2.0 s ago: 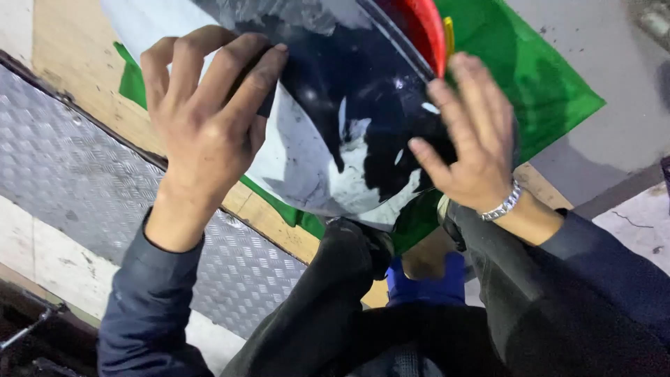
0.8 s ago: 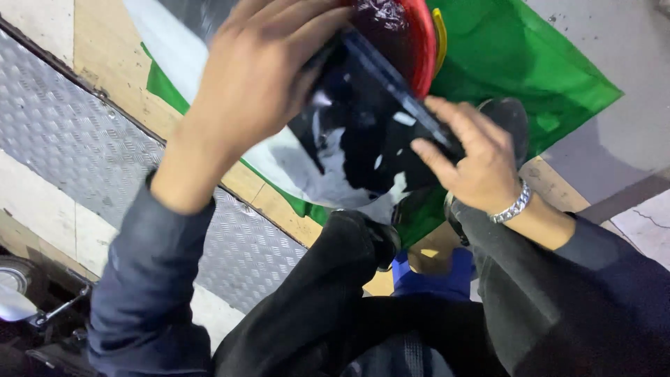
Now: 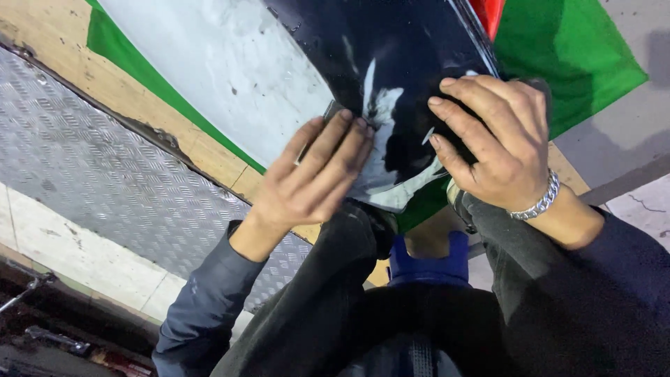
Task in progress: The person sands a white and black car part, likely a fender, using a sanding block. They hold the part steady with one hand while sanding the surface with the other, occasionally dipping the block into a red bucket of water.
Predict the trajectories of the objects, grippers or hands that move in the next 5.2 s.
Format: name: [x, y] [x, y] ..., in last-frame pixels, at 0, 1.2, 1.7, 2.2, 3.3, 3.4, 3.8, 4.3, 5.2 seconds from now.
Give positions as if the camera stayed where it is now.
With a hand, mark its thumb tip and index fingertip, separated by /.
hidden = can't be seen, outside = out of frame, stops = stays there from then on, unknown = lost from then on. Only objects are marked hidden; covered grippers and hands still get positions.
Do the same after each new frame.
white and black fender panel: [309, 63] [317, 60] [319, 59] stops
small dark sanding block: [335, 115] [330, 101] [329, 102] [318, 91] [311, 87] [330, 104] [323, 99] [331, 105] [330, 105]
left hand: [364, 135]/[361, 133] [359, 128]/[355, 126] [352, 134]/[360, 126] [350, 115]/[349, 115] [338, 123]/[349, 105] [365, 134]/[367, 127] [360, 123]/[358, 120] [368, 134]/[366, 126] [367, 135]/[365, 127]

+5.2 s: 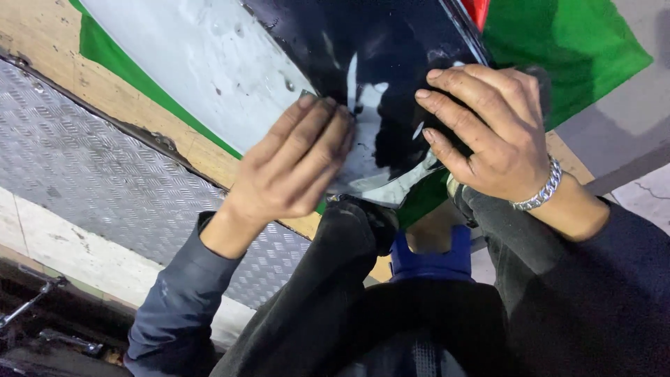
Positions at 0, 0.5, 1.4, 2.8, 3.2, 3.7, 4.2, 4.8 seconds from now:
small dark sanding block: [314, 103] [316, 105] [299, 93] [281, 83] [280, 85] [276, 78] [292, 92] [280, 85]
left hand: [353, 132]/[351, 124] [348, 134]/[347, 128] [339, 122]/[339, 119] [317, 92]/[315, 96] [316, 91]/[319, 95] [312, 87]/[311, 93] [329, 98]/[330, 104] [318, 91]/[320, 94]

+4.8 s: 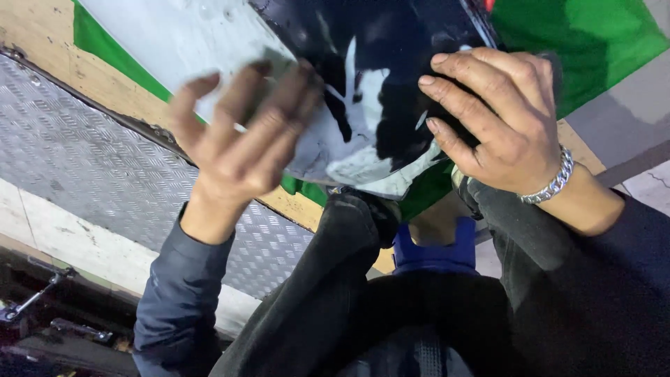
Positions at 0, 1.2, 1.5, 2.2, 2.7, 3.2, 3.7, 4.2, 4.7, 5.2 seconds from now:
white and black fender panel: [306, 40] [299, 42] [297, 47] [298, 42] [298, 46] [298, 40] [293, 45] [289, 51] [281, 55] [273, 68]
small dark sanding block: [272, 73] [263, 67] [306, 99] [285, 74] [278, 67] [269, 60] [265, 92] [407, 159] [385, 101] [375, 100]
left hand: [313, 80]/[315, 83] [265, 81]/[271, 63] [340, 119]/[341, 114] [325, 91]/[315, 96] [185, 25]/[186, 8] [299, 90]/[309, 76] [269, 114]/[290, 108] [374, 169]/[367, 150] [351, 160]/[336, 151] [373, 140]/[349, 120]
right hand: [428, 117]/[422, 80] [426, 115]/[423, 78] [425, 115]/[425, 79] [424, 116]/[423, 78] [425, 117]/[425, 79] [425, 115]/[424, 78] [419, 128]/[420, 83] [401, 168]/[404, 127] [368, 111]/[381, 103] [384, 111]/[368, 106]

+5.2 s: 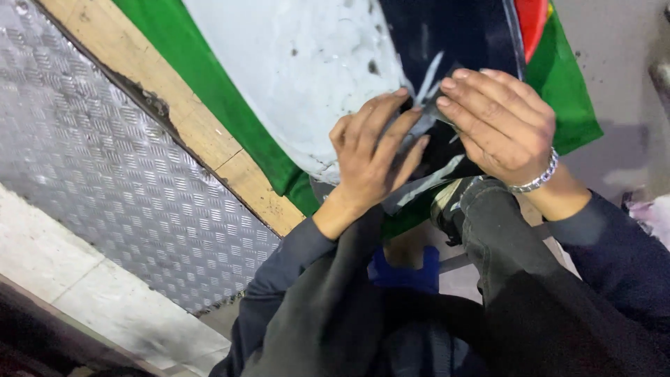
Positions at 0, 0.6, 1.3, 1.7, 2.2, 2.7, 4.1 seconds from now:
white and black fender panel: [361, 52] [356, 71] [361, 77] [361, 74] [361, 75] [358, 76] [364, 74]
small dark sanding block: [445, 96] [458, 84] [428, 108] [421, 123] [437, 106] [450, 96] [450, 101]
left hand: [425, 132]/[415, 110] [424, 128]/[405, 92] [414, 142]/[385, 98] [415, 140]/[385, 95] [417, 140]/[385, 96] [425, 141]/[399, 96] [426, 144]/[406, 93]
right hand: [449, 107]/[438, 100] [451, 85]/[453, 75] [427, 117]/[419, 109] [420, 129]/[413, 123] [438, 110]/[428, 103] [443, 97]/[443, 91] [459, 90]/[441, 104]

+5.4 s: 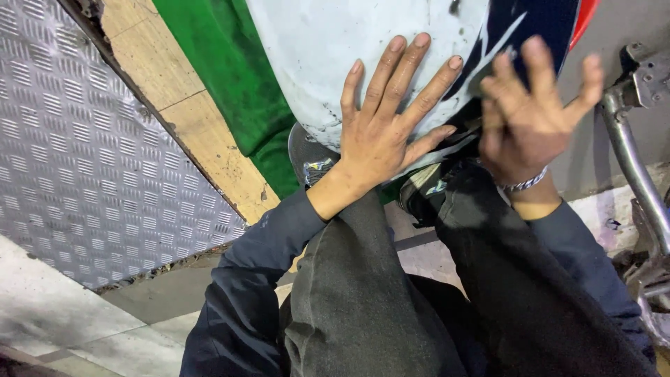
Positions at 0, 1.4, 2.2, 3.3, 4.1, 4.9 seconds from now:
small dark sanding block: [487, 86] [490, 84] [464, 80] [476, 50] [476, 45] [470, 61]
left hand: [461, 124]/[455, 63] [460, 124]/[455, 63] [461, 123]/[437, 55] stops
right hand: [486, 82]/[488, 60] [490, 80]/[486, 59] [454, 78]/[463, 60] [472, 51]/[463, 36] [483, 47]/[471, 34] [466, 53]/[464, 44]

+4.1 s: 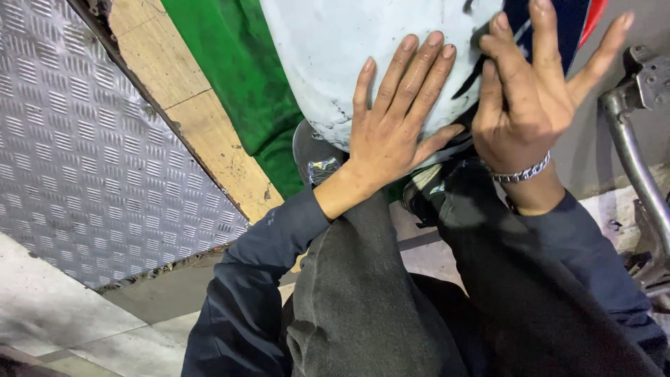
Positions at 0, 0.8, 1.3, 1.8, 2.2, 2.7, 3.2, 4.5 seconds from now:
small dark sanding block: [487, 44] [479, 60] [477, 58] [470, 89] [452, 115] [441, 120] [441, 125] [473, 101]
left hand: [470, 118]/[449, 54] [472, 119]/[450, 52] [470, 116]/[448, 51] [472, 120]/[449, 51] [467, 125]/[447, 52] [457, 114]/[447, 52] [454, 114]/[448, 49] [473, 123]/[449, 49]
right hand: [494, 46]/[481, 33] [475, 52]/[473, 43] [474, 62]/[478, 33] [450, 90]/[475, 67] [455, 115]/[452, 101] [436, 133]/[433, 112] [437, 136]/[431, 117] [470, 95]/[469, 83]

